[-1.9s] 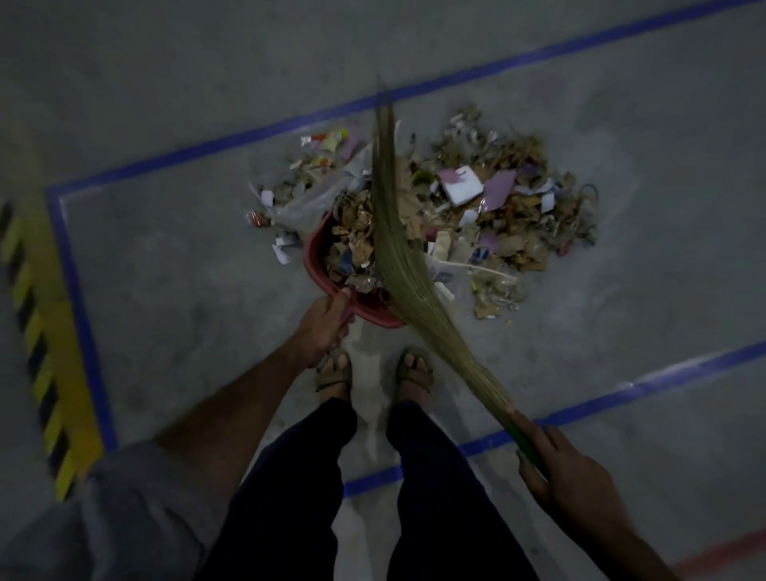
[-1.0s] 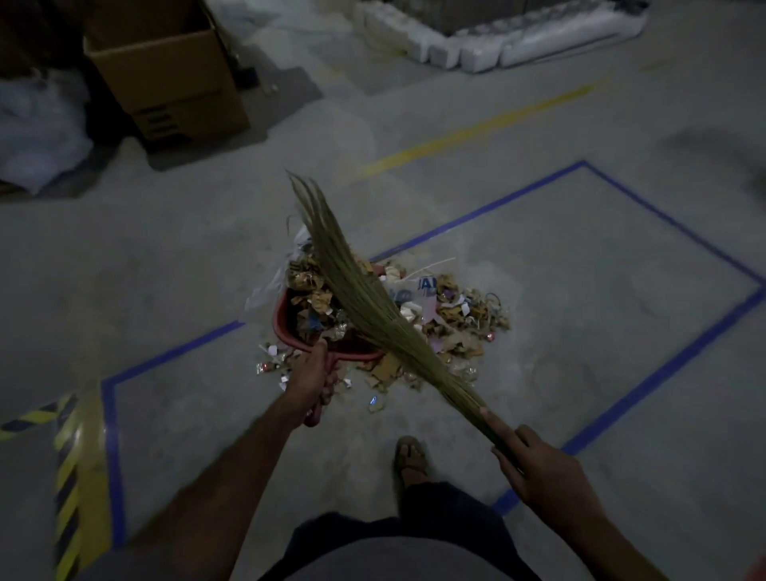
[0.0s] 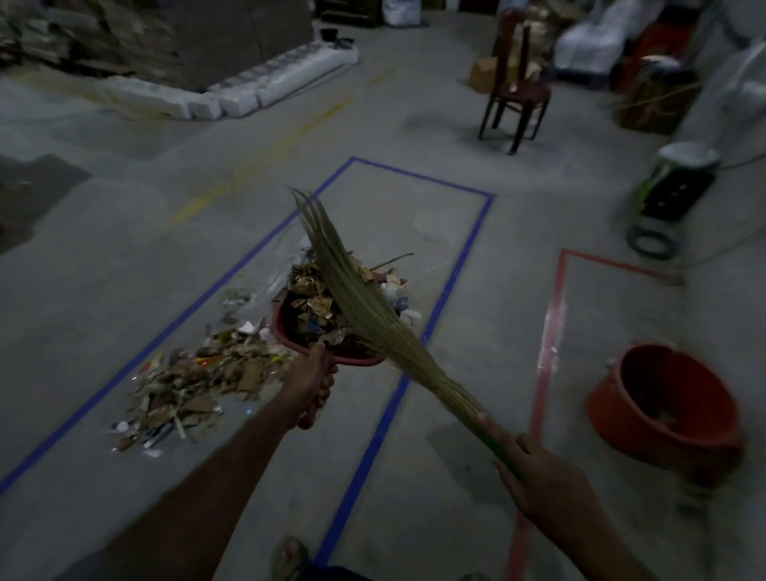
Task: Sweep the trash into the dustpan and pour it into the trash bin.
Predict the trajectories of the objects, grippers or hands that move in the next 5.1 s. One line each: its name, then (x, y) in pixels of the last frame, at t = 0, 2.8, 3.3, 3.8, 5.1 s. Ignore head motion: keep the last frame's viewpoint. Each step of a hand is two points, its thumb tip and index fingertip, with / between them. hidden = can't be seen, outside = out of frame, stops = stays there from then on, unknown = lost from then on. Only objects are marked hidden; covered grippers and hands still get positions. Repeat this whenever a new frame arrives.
red plastic dustpan: (327, 321) (684, 381) (692, 375) (702, 368) (577, 307)
grass broom with green handle: (401, 345) (737, 399) outside outside (661, 279)
left hand: (321, 342)/(334, 372) (675, 384)/(679, 389) unknown
right hand: (500, 488)/(485, 418) outside unknown

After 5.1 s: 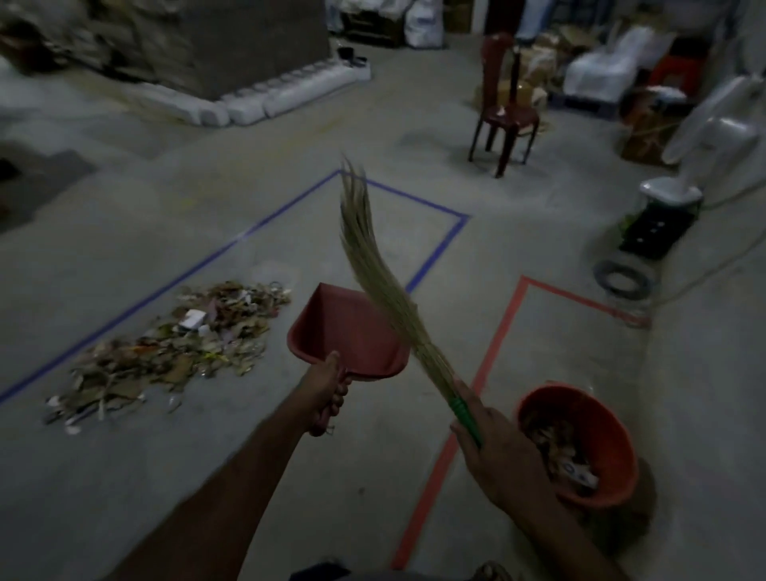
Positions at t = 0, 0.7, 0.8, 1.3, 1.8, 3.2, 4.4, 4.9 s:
red plastic dustpan: (349, 333) (44, 444) (1, 459) outside outside (44, 403) outside outside
grass broom with green handle: (401, 314) (64, 382) (21, 399) outside outside (162, 353) (53, 373) (1, 399)
pile of cardboard and paper scraps: (174, 345) (174, 345) (174, 345) (174, 345) (174, 345) (181, 336) (155, 335) (155, 335)
left hand: (335, 352)/(347, 380) (40, 474)/(71, 494) outside/(32, 506) outside outside (22, 417)/(24, 429) outside outside
right hand: (455, 424)/(466, 375) (184, 429)/(157, 382) (146, 439)/(115, 393) (33, 419)/(30, 382) (14, 407)/(19, 385) (187, 362)/(181, 348) (70, 391)/(70, 377) (23, 413)/(36, 404)

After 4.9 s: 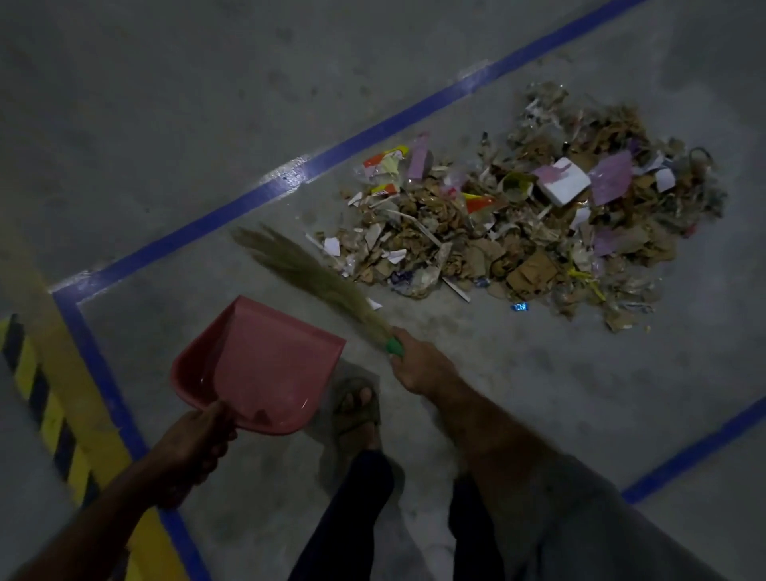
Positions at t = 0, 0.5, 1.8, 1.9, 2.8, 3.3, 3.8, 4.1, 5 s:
red plastic dustpan: (260, 368) (339, 330) (440, 281) (459, 278) (478, 292) (554, 290) outside hidden hidden
grass broom with green handle: (335, 291) (514, 280) (569, 264) (559, 274) (552, 311) (659, 347) outside hidden hidden
pile of cardboard and paper scraps: (527, 216) (552, 213) (544, 216) (543, 216) (554, 221) (613, 256) stops
left hand: (224, 397)/(234, 435) (306, 355)/(311, 393) (420, 286)/(417, 309) (440, 279)/(434, 301) (464, 297)/(462, 323) (543, 304)/(540, 345) outside unknown
right hand: (391, 354)/(392, 326) (548, 366)/(558, 343) (643, 342)/(635, 312) (637, 353)/(624, 321) (642, 394)/(629, 364) outside outside unknown

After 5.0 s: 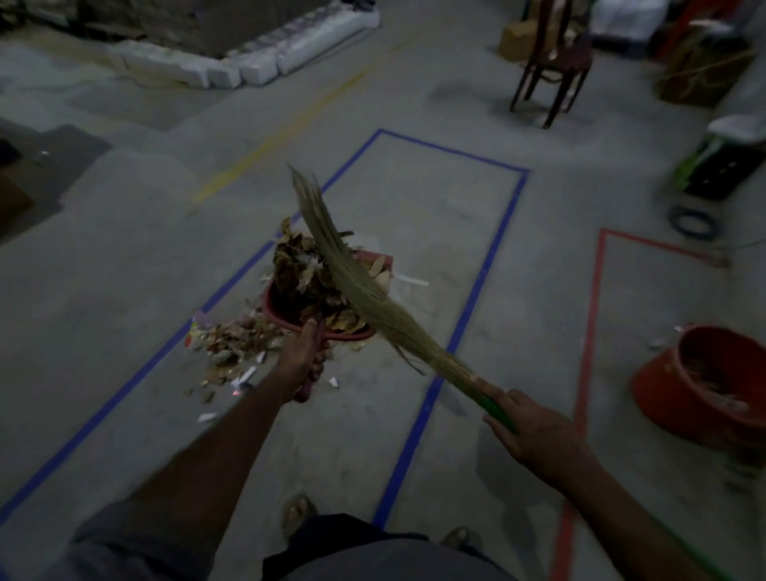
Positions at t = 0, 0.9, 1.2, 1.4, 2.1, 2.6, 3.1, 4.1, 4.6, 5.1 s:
red plastic dustpan: (323, 296) (691, 293) outside outside outside (751, 361) outside (739, 274) (542, 341) (406, 373)
grass broom with green handle: (389, 319) outside outside outside outside outside outside outside (615, 297) (456, 310)
left hand: (313, 319)/(326, 348) (670, 308)/(670, 339) (755, 314)/(755, 342) outside outside (735, 365)/(744, 367) (765, 343)/outside (736, 302)/(761, 326) (548, 371)/(577, 388) (417, 401)/(447, 409)
right hand: (489, 418)/(481, 371) outside outside outside outside outside outside outside (702, 360)/(689, 316) (536, 340)/(515, 312)

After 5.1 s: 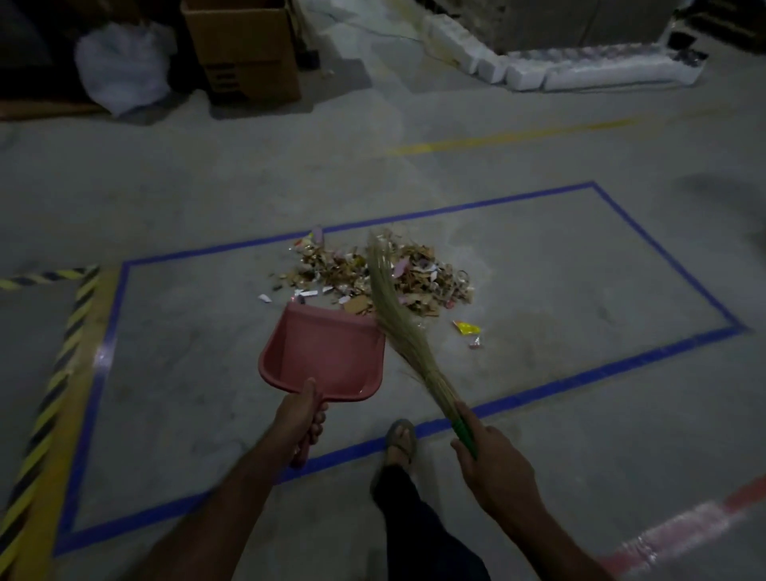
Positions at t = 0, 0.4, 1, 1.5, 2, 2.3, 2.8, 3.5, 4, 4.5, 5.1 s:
red plastic dustpan: (323, 352) (305, 293) (303, 315) (305, 311) (304, 314) (282, 306) (261, 309) (240, 283) (237, 277) (240, 263) (255, 266)
grass broom with green handle: (409, 344) (385, 278) (355, 324) (371, 330) (401, 311) (357, 320) (321, 297) (291, 274) (276, 291) (329, 277) (309, 299)
pile of cardboard and paper scraps: (371, 278) (371, 278) (371, 278) (371, 278) (368, 265) (359, 255) (361, 266) (373, 273) (373, 273) (378, 277) (383, 279)
left hand: (311, 379)/(326, 409) (296, 312)/(309, 331) (294, 326)/(302, 342) (295, 321)/(299, 334) (294, 325)/(298, 338) (270, 319)/(277, 330) (248, 321)/(253, 332) (227, 294)/(233, 304) (224, 287)/(229, 296) (225, 269)/(225, 280) (237, 271)/(237, 283)
right hand: (455, 438)/(464, 396) (409, 333)/(415, 313) (374, 345)/(375, 336) (408, 360)/(408, 347) (431, 334)/(429, 320) (389, 353)/(385, 334) (342, 320)/(347, 314) (314, 295)/(320, 294) (291, 300)/(293, 295) (323, 298)/(332, 298) (315, 327)/(324, 319)

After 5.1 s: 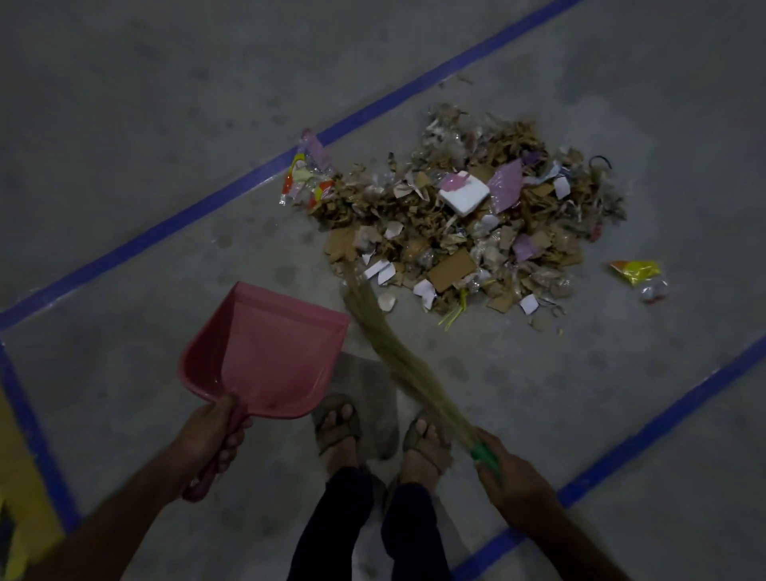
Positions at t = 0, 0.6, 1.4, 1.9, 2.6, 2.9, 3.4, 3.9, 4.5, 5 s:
red plastic dustpan: (266, 352) (313, 310) (343, 265) (338, 243) (398, 255) (409, 261) (439, 248) (631, 100) hidden hidden
grass broom with green handle: (413, 375) (512, 332) (477, 227) (491, 217) (505, 295) (501, 300) (507, 295) outside hidden hidden
pile of cardboard and paper scraps: (461, 216) (461, 216) (461, 216) (461, 216) (473, 203) (480, 209) (578, 208) stops
left hand: (234, 390)/(248, 423) (280, 344)/(289, 381) (315, 282)/(315, 312) (319, 249)/(316, 272) (381, 260)/(376, 281) (397, 267)/(393, 281) (428, 259)/(429, 291) (588, 157)/(596, 252) unknown
right hand: (475, 463)/(476, 426) (585, 470)/(596, 426) (502, 341)/(521, 306) (536, 307)/(538, 272) (569, 403)/(562, 346) (551, 374)/(544, 339) (578, 412)/(580, 369) outside unknown

